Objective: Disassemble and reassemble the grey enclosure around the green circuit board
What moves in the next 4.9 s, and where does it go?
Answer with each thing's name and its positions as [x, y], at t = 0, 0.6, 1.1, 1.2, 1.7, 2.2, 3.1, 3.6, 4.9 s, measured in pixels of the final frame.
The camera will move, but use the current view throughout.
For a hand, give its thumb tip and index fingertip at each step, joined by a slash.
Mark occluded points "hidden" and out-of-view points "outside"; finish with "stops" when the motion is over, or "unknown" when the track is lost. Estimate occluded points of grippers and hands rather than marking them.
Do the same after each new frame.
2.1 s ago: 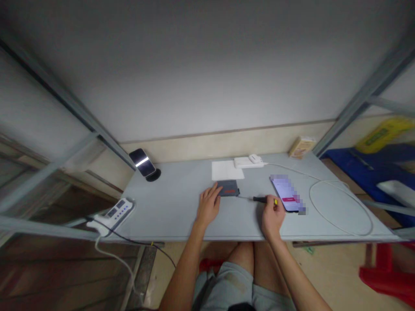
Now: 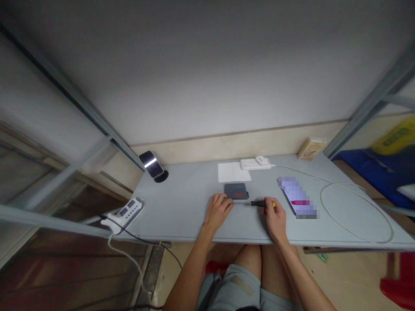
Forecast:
black and yellow screwdriver: [259, 203] [255, 203] [255, 202] [258, 201] [254, 197] [257, 202] [243, 181] [253, 186] [262, 192]
grey enclosure cover with red logo: [236, 191] [236, 191] [236, 191] [236, 191] [236, 191] [236, 191] [236, 191] [236, 191] [229, 195]
left hand: [231, 204]/[232, 202] [220, 180]/[222, 177] [224, 178]/[226, 175] [222, 178]/[225, 174] [222, 186]/[226, 182] [221, 184]/[223, 184] [224, 178]/[225, 174] [220, 176]/[222, 174] [225, 182]/[231, 183]
right hand: [266, 197]/[261, 201] [261, 197]/[257, 200] [261, 197]/[256, 200] [265, 196]/[259, 198] [261, 197]/[256, 194] [264, 197]/[258, 199] [250, 179]/[245, 178] [262, 184]/[256, 184] [271, 189]/[265, 190]

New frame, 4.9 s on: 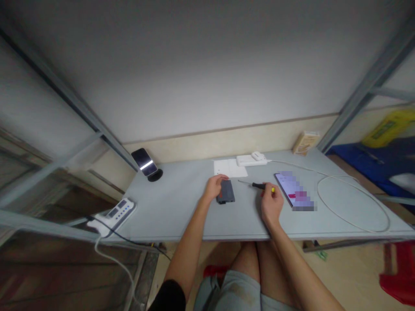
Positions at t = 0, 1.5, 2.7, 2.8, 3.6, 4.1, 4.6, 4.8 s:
black and yellow screwdriver: [259, 186] [256, 186] [252, 184] [252, 185] [253, 184] [256, 197] [251, 206] [250, 206]
grey enclosure cover with red logo: [225, 191] [225, 192] [225, 192] [225, 192] [225, 192] [225, 193] [230, 198] [230, 196]
left hand: [221, 178]/[227, 179] [220, 173]/[222, 173] [229, 178]/[230, 178] [229, 178]/[230, 179] [217, 171]/[220, 169] [220, 186]/[223, 181] [226, 209]/[223, 187] [228, 207]/[224, 189]
right hand: [268, 182]/[262, 184] [264, 183]/[258, 184] [261, 181]/[254, 182] [262, 181]/[254, 182] [264, 181]/[256, 182] [267, 182]/[259, 191] [252, 184]/[251, 200] [251, 185]/[249, 200]

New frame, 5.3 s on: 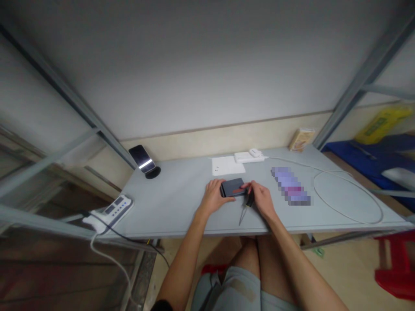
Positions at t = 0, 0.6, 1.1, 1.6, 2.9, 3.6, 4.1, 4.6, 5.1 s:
black and yellow screwdriver: [250, 200] [250, 199] [253, 190] [255, 188] [256, 187] [253, 188] [253, 190] [240, 161] [237, 164]
grey enclosure cover with red logo: [233, 187] [234, 187] [240, 185] [241, 186] [243, 183] stops
green circuit board in grey tray: [222, 191] [220, 190] [225, 190] [226, 190] [221, 189] [221, 189] [226, 188] [229, 185] [229, 184]
left hand: [234, 199]/[227, 181] [226, 197]/[223, 184] [225, 195]/[229, 180] [222, 196]/[229, 180] unknown
right hand: [252, 179]/[249, 194] [253, 179]/[249, 194] [265, 177]/[257, 185] [254, 180]/[260, 179] [251, 185]/[258, 182] [248, 188]/[254, 184] [249, 191]/[253, 186] [235, 160]/[236, 157] [235, 160]/[235, 161]

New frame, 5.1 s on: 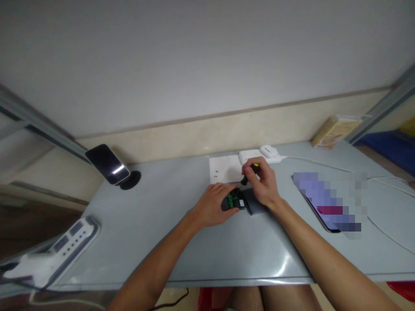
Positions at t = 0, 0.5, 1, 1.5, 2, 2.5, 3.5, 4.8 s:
left hand: [239, 209]/[239, 187] [239, 209]/[240, 188] [239, 209]/[239, 191] [239, 209]/[240, 192] [240, 210]/[239, 193] [238, 210]/[236, 199] stops
right hand: [246, 168]/[245, 170] [246, 168]/[244, 170] [253, 164]/[245, 166] [258, 155]/[250, 159] [257, 155]/[249, 161] [253, 161]/[246, 167] [252, 162]/[251, 163] [252, 162]/[251, 160]

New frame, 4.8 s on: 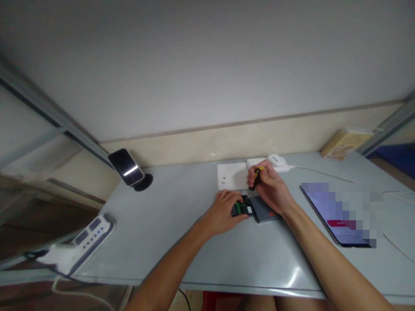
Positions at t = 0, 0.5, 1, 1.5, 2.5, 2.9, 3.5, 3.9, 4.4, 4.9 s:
black and yellow screwdriver: [257, 179] [257, 178] [255, 178] [250, 183] [256, 178] [254, 184] [254, 183] [258, 178] [255, 179] [254, 184]
right hand: [259, 170]/[258, 169] [266, 162]/[258, 165] [264, 163]/[255, 168] [257, 171]/[251, 175] [264, 165]/[256, 168] [261, 170]/[256, 177] [264, 169]/[259, 173] [264, 165]/[259, 168] [266, 165]/[254, 169] [261, 171]/[255, 175]

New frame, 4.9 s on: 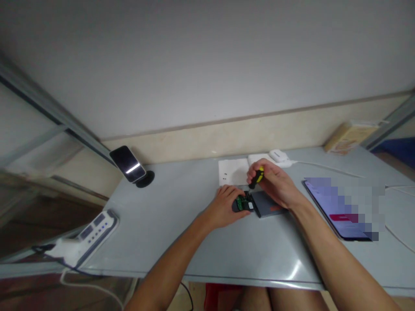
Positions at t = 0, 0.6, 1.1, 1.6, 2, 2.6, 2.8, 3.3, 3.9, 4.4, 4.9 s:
black and yellow screwdriver: [256, 179] [255, 180] [257, 176] [261, 175] [261, 177] [258, 181] [247, 178] [260, 176] [260, 176] [257, 175] [251, 175]
right hand: [264, 165]/[257, 170] [261, 167]/[255, 174] [263, 162]/[259, 166] [270, 158]/[265, 163] [270, 164]/[265, 166] [265, 173]/[261, 173] [249, 170]/[242, 169] [261, 164]/[259, 165] [260, 164]/[259, 157] [259, 165]/[259, 161] [259, 164]/[250, 164]

